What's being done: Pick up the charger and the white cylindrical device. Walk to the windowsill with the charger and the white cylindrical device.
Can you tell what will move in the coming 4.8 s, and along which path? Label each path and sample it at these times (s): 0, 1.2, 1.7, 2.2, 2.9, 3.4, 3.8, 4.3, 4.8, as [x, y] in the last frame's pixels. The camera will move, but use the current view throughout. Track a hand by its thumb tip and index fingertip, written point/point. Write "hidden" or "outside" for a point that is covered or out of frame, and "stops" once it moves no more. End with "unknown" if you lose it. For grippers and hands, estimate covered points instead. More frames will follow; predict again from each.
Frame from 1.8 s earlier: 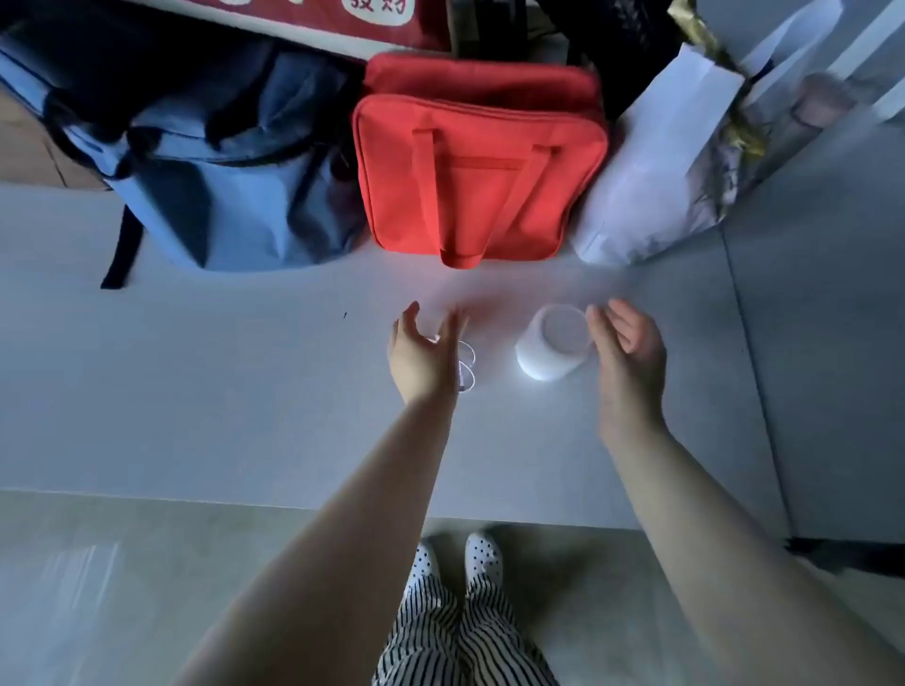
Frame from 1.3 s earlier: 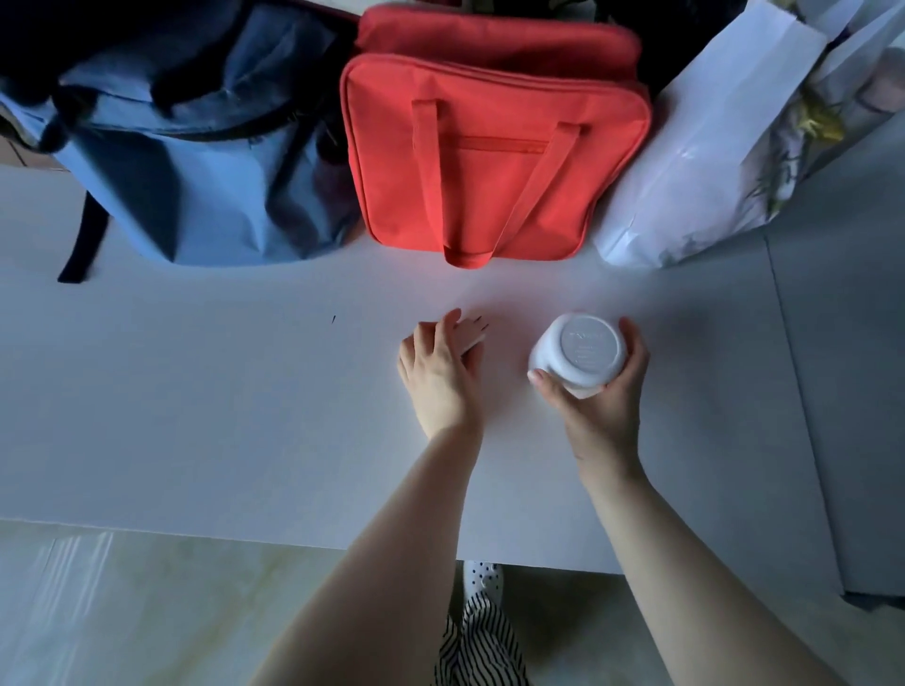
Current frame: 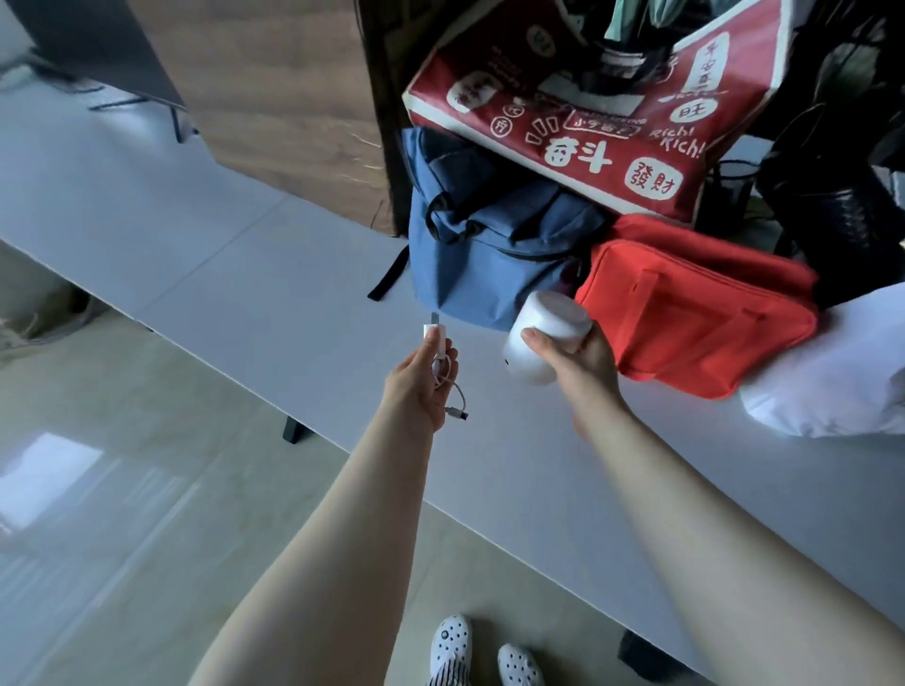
white charger with cable: [438, 362] [77, 585] outside outside outside outside outside outside outside
white cylindrical device: [544, 337] [194, 439] [17, 421] outside outside outside outside outside outside
left hand: [438, 327]/[448, 342] [22, 546]/[52, 564] outside outside outside outside outside outside outside
right hand: [523, 333]/[547, 313] [144, 462]/[192, 393] outside/[18, 384] outside outside outside outside outside outside

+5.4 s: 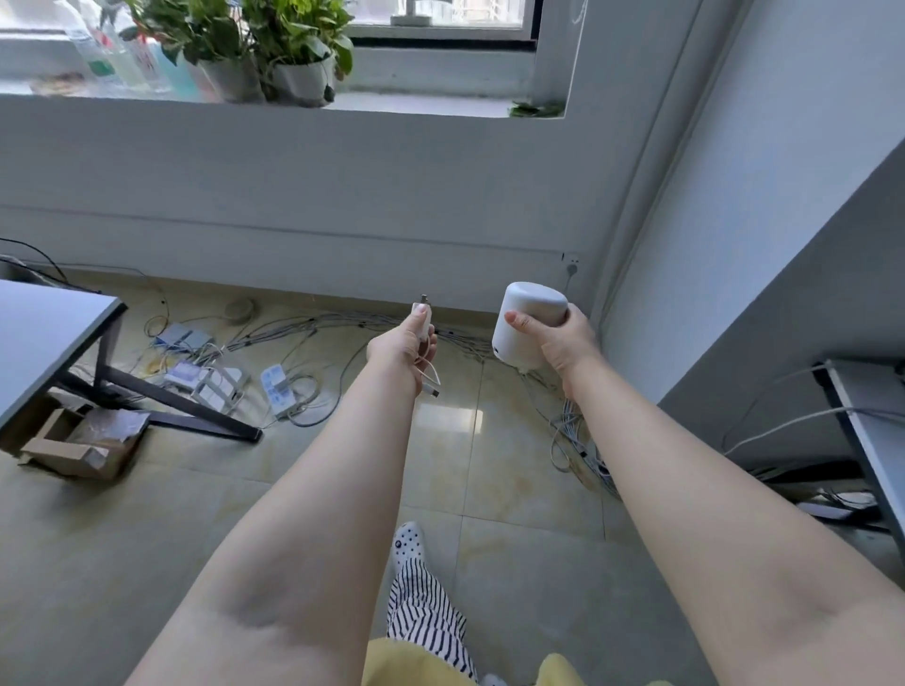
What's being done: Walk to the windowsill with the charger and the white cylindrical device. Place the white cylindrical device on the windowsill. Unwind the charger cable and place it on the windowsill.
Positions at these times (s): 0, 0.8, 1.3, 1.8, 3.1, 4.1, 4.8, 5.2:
white charger with cable: [424, 338] [377, 218] [381, 167] [385, 113] [393, 77] [384, 60] stops
white cylindrical device: [529, 325] [454, 213] [446, 162] [439, 111] [439, 87] [424, 55] stops
left hand: [428, 305]/[428, 319] [382, 196]/[381, 208] [386, 147]/[385, 156] [388, 94]/[389, 104] [395, 64]/[397, 76] [384, 44]/[394, 49] [380, 52]/[390, 51] [376, 55]/[387, 53]
right hand: [506, 311]/[534, 302] [432, 189]/[459, 196] [428, 141]/[449, 148] [422, 92]/[442, 100] [423, 85]/[441, 72] [396, 67]/[396, 68] [397, 66]/[392, 73] [408, 59]/[402, 58]

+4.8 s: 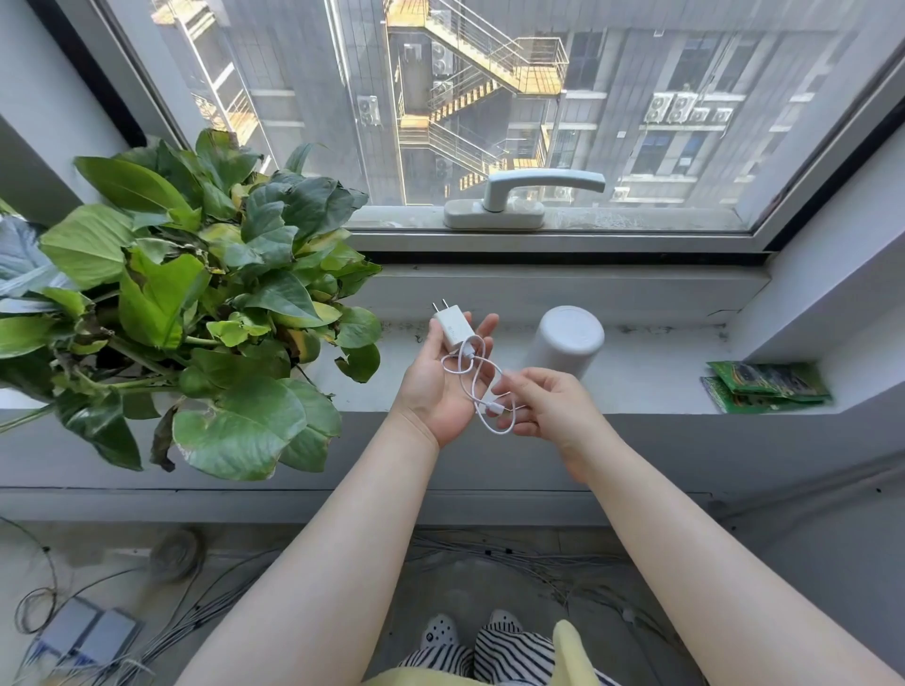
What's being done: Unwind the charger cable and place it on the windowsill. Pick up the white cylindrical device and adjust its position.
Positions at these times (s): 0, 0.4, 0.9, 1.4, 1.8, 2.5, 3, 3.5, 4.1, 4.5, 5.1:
white charger with cable: [467, 356] [459, 347] [463, 338] [463, 326] [420, 332] [466, 310] [471, 326] [469, 344] [475, 347] [498, 316] [498, 316]
left hand: [443, 315]/[473, 320] [431, 316]/[461, 318] [433, 310]/[464, 313] [427, 300]/[467, 309] [389, 308]/[424, 335] [444, 275]/[470, 297] [466, 302]/[467, 312] [479, 330]/[448, 339] [488, 334]/[447, 345] [483, 302]/[459, 320] [565, 359]/[553, 317]
right hand: [503, 372]/[494, 394] [527, 351]/[521, 365] [493, 364]/[516, 341] [512, 320]/[513, 333] [641, 267]/[626, 279] [488, 305]/[484, 307] [485, 351]/[486, 336] [491, 370]/[484, 364] [482, 388]/[487, 382] [518, 329]/[519, 324] [578, 351]/[577, 306]

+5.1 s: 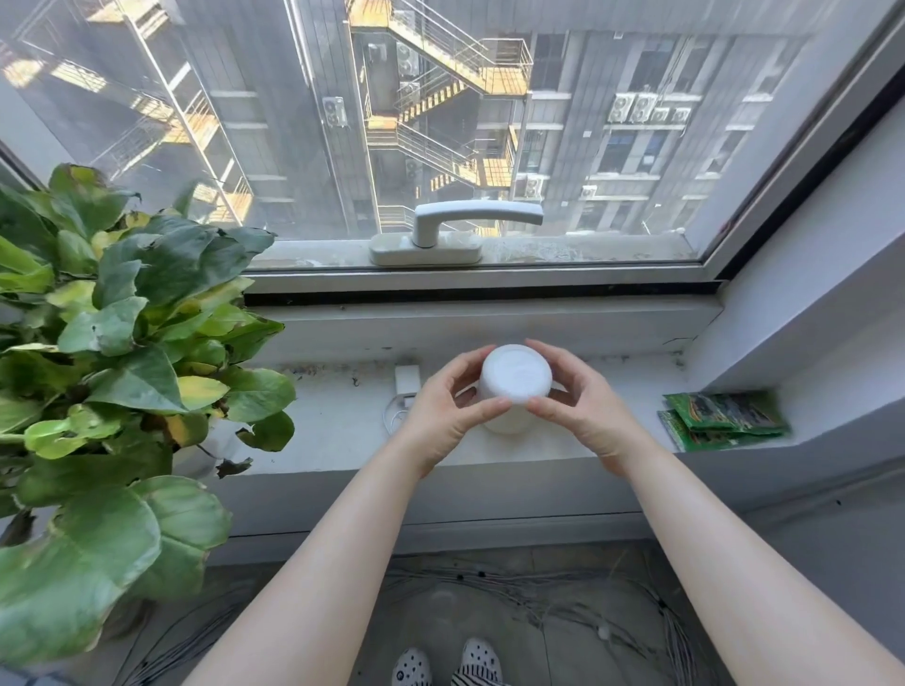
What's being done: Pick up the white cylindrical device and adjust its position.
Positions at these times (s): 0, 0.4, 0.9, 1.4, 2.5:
white cylindrical device: [513, 388] [511, 394] [509, 414] [508, 414] [493, 390]
left hand: [508, 409]/[497, 358] [508, 391]/[496, 356] [490, 359]/[491, 401] [520, 394]/[488, 366] [480, 369]/[473, 380]
right hand: [520, 402]/[521, 347] [520, 394]/[516, 353] [521, 382]/[501, 390] [523, 356]/[499, 397] [516, 373]/[498, 379]

